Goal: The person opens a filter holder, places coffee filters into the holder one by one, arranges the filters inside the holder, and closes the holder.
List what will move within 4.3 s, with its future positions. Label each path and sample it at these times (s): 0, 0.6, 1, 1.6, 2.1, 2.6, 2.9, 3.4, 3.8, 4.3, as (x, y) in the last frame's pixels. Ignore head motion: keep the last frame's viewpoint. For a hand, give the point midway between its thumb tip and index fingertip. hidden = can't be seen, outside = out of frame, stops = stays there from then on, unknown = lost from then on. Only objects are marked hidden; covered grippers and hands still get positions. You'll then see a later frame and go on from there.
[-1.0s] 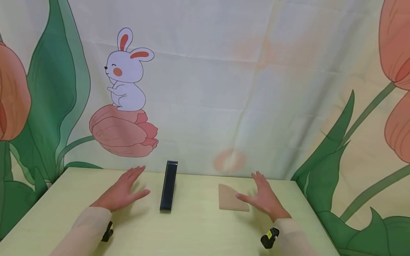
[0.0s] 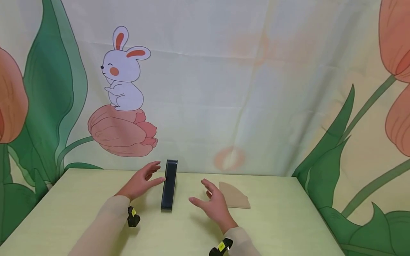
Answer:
black filter holder with translucent hinged lid: (169, 186) (169, 186) (169, 185) (169, 185) (170, 186) (173, 186) (176, 188) (178, 195) (180, 199) (183, 204)
left hand: (163, 165) (170, 161) (174, 161) (175, 163) (176, 164) (177, 164) (177, 167) (177, 175) (178, 179) (178, 188)
right hand: (193, 181) (177, 181) (172, 180) (166, 182) (165, 184) (169, 186) (173, 189) (177, 193) (179, 196) (183, 201)

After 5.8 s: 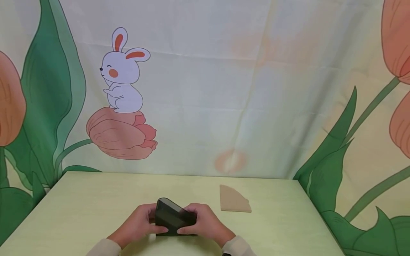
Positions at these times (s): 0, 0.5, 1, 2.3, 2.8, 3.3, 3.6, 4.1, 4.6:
right hand: (177, 213) (176, 215) (167, 203) (208, 198) (215, 203) (224, 184) (226, 179) (226, 186) (227, 187)

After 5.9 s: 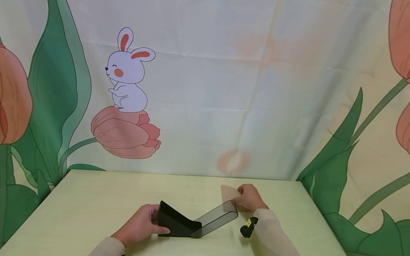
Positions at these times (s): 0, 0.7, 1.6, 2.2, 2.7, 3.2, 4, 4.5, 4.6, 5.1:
brown paper coffee filter: (232, 197) (231, 196) (232, 197) (232, 196) (232, 195) (235, 194) (233, 189) (220, 187) (217, 186) (206, 194)
right hand: (228, 188) (227, 188) (227, 188) (227, 185) (227, 188) (229, 186) (228, 181) (218, 177) (215, 177) (202, 183)

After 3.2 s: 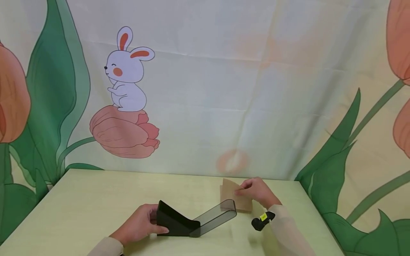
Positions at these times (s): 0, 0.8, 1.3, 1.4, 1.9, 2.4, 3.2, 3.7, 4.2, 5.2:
brown paper coffee filter: (234, 193) (231, 188) (217, 185) (214, 184) (201, 191) (187, 200) (175, 212) (174, 213) stops
right hand: (228, 186) (227, 180) (217, 177) (214, 177) (201, 182) (188, 190) (178, 201) (177, 206) stops

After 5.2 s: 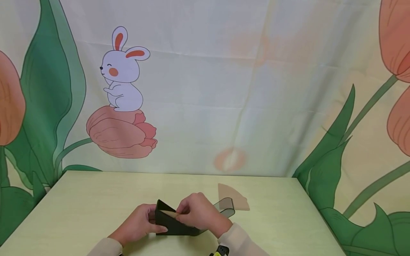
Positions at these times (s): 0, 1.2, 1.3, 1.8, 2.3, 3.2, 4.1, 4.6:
brown paper coffee filter: (232, 198) (232, 198) (232, 198) (232, 198) (232, 198) (232, 198) (226, 191) (227, 190)
right hand: (175, 208) (177, 205) (179, 204) (196, 182) (216, 173) (224, 184) stops

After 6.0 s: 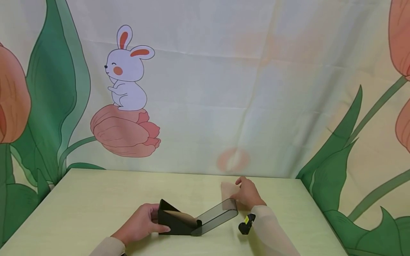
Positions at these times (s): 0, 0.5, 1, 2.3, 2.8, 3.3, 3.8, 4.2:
brown paper coffee filter: (231, 193) (233, 193) (236, 191) (219, 184) (199, 191) (191, 199) (187, 202) (183, 205)
right hand: (226, 184) (226, 188) (231, 184) (216, 176) (201, 182) (192, 189) (187, 192) (184, 195)

